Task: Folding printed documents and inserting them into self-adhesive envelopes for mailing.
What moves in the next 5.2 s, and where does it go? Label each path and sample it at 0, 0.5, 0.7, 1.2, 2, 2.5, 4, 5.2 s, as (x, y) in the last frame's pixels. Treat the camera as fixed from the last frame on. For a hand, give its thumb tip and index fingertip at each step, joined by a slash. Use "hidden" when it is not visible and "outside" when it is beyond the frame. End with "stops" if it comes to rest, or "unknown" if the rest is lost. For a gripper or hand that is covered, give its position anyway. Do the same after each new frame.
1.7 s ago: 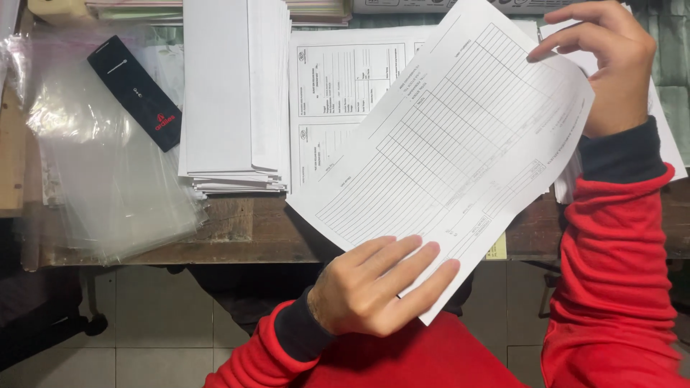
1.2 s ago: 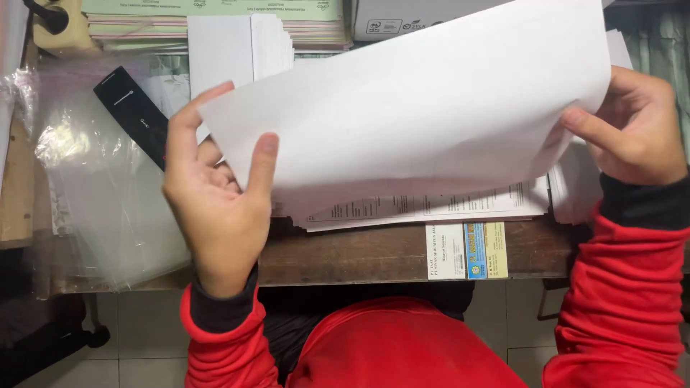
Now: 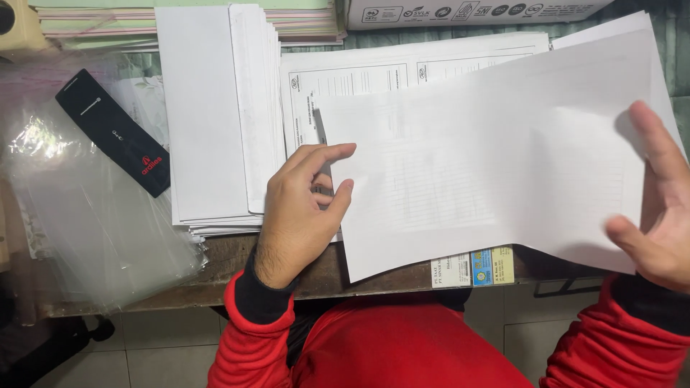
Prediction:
printed paper sheet with a table grid: (491, 167) (420, 231) (415, 239) (438, 243) (446, 244) (416, 228) (416, 223) (414, 232)
left hand: (345, 182)/(356, 152) (374, 188)/(370, 166) (399, 219)/(384, 169) (375, 198)/(386, 169) (456, 263)/(430, 236) (391, 203)/(386, 199) (385, 211)/(393, 167) (385, 211)/(403, 161)
right hand: (610, 223)/(640, 109) (477, 193)/(457, 127) (436, 165)/(412, 120) (474, 179)/(489, 216) (520, 36)/(485, 104) (463, 145)/(475, 159) (447, 163)/(439, 139) (443, 160)/(444, 152)

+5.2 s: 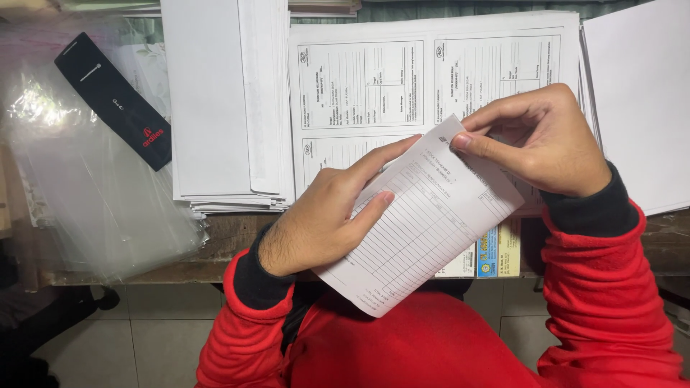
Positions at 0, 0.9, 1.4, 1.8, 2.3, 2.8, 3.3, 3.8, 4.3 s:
printed paper sheet with a table grid: (418, 218) (429, 165) (429, 163) (431, 165) (434, 167) (418, 153) (401, 155) (404, 144) (402, 142)
left hand: (389, 194)/(412, 141) (348, 168)/(353, 137) (343, 162)/(348, 130) (343, 161)/(348, 129) (355, 152)/(363, 109) (356, 110)/(375, 81) (348, 104)/(368, 78) (346, 97)/(365, 72) (353, 96)/(355, 93)
right hand: (455, 143)/(456, 134) (509, 85)/(522, 88) (528, 82)/(535, 84) (520, 84)/(536, 91) (513, 93)/(527, 101) (499, 88)/(514, 101) (490, 115)/(489, 71) (490, 99)/(484, 72) (472, 100)/(455, 97)

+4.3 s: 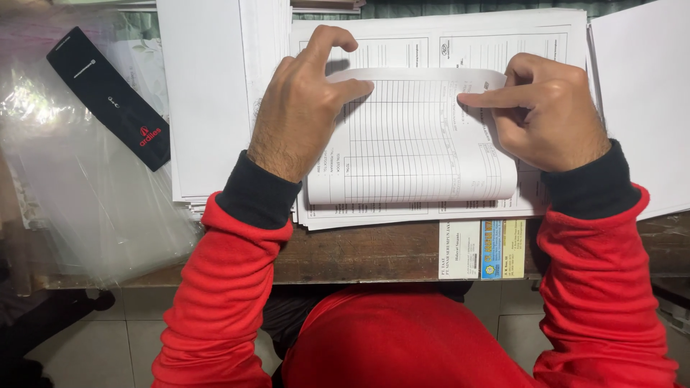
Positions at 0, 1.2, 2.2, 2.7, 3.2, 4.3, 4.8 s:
printed paper sheet with a table grid: (410, 140) (410, 127) (417, 125) (419, 125) (419, 124) (403, 140) (388, 155)
left hand: (361, 92)/(363, 89) (378, 145)/(383, 83) (386, 143)/(390, 82) (386, 141)/(391, 82) (384, 143)/(390, 81) (374, 171)/(393, 126) (335, 216)/(391, 127)
right hand: (480, 98)/(464, 95) (489, 120)/(476, 94) (497, 115)/(486, 87) (490, 109)/(478, 92) (489, 109)/(478, 92) (415, 158)/(491, 118) (365, 215)/(461, 156)

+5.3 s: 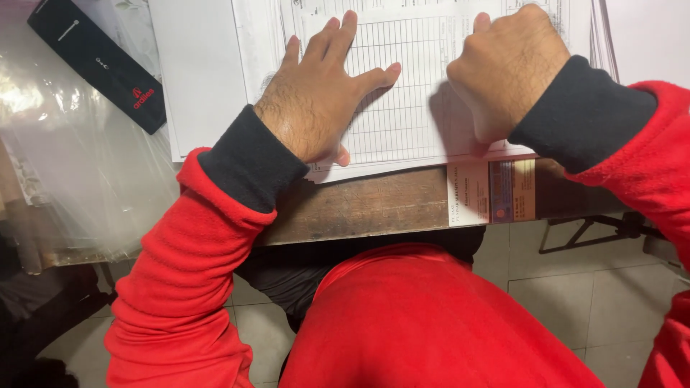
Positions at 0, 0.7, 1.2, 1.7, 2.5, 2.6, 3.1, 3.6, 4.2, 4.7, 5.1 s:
printed paper sheet with a table grid: (401, 88) (403, 93) (393, 95) (408, 94) (418, 88) stops
left hand: (336, 169)/(393, 67) (304, 180)/(395, 69) (312, 184)/(376, 70) (305, 186)/(394, 66) (378, 169)/(401, 62) (397, 133)/(398, 61) (395, 111)/(372, 11) (379, 84)/(375, 8) (385, 83)/(378, 8) (387, 85)/(379, 6) (382, 82)/(385, 16)
right hand: (490, 117)/(496, 90) (457, 186)/(511, 66) (345, 170)/(414, 107) (463, 157)/(537, 127) (464, 44)/(501, 57) (453, 38)/(493, 59) (460, 34)/(493, 52) (459, 34)/(488, 43) (454, 41)/outside (459, 58)/outside (459, 56)/(481, 3)

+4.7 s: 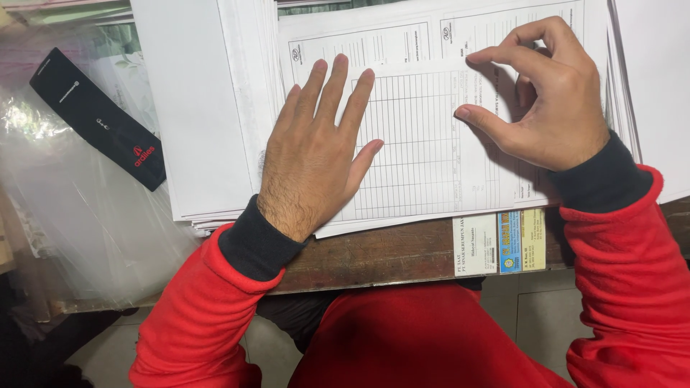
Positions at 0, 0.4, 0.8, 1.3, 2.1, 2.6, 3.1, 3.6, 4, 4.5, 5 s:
printed paper sheet with a table grid: (408, 142) (408, 141) (408, 141) (409, 143) (419, 128) (425, 110) (419, 114) (415, 107) stops
left hand: (380, 142)/(368, 72) (376, 136)/(375, 80) (371, 133)/(388, 77) (368, 132)/(392, 75) (334, 88)/(358, 93) (377, 116)/(389, 123) (402, 191)/(411, 129) (396, 167)/(406, 126) (391, 149)/(404, 144) (389, 150)/(400, 150) (403, 157)/(417, 155)
right hand: (454, 115)/(478, 59) (454, 113)/(476, 62) (453, 112)/(474, 49) (464, 96)/(488, 64) (480, 86)/(517, 44) (528, 117)/(494, 90) (475, 129)/(481, 100) (465, 156)/(468, 102) (466, 163)/(462, 105) (473, 165)/(463, 105) (469, 168)/(460, 104)

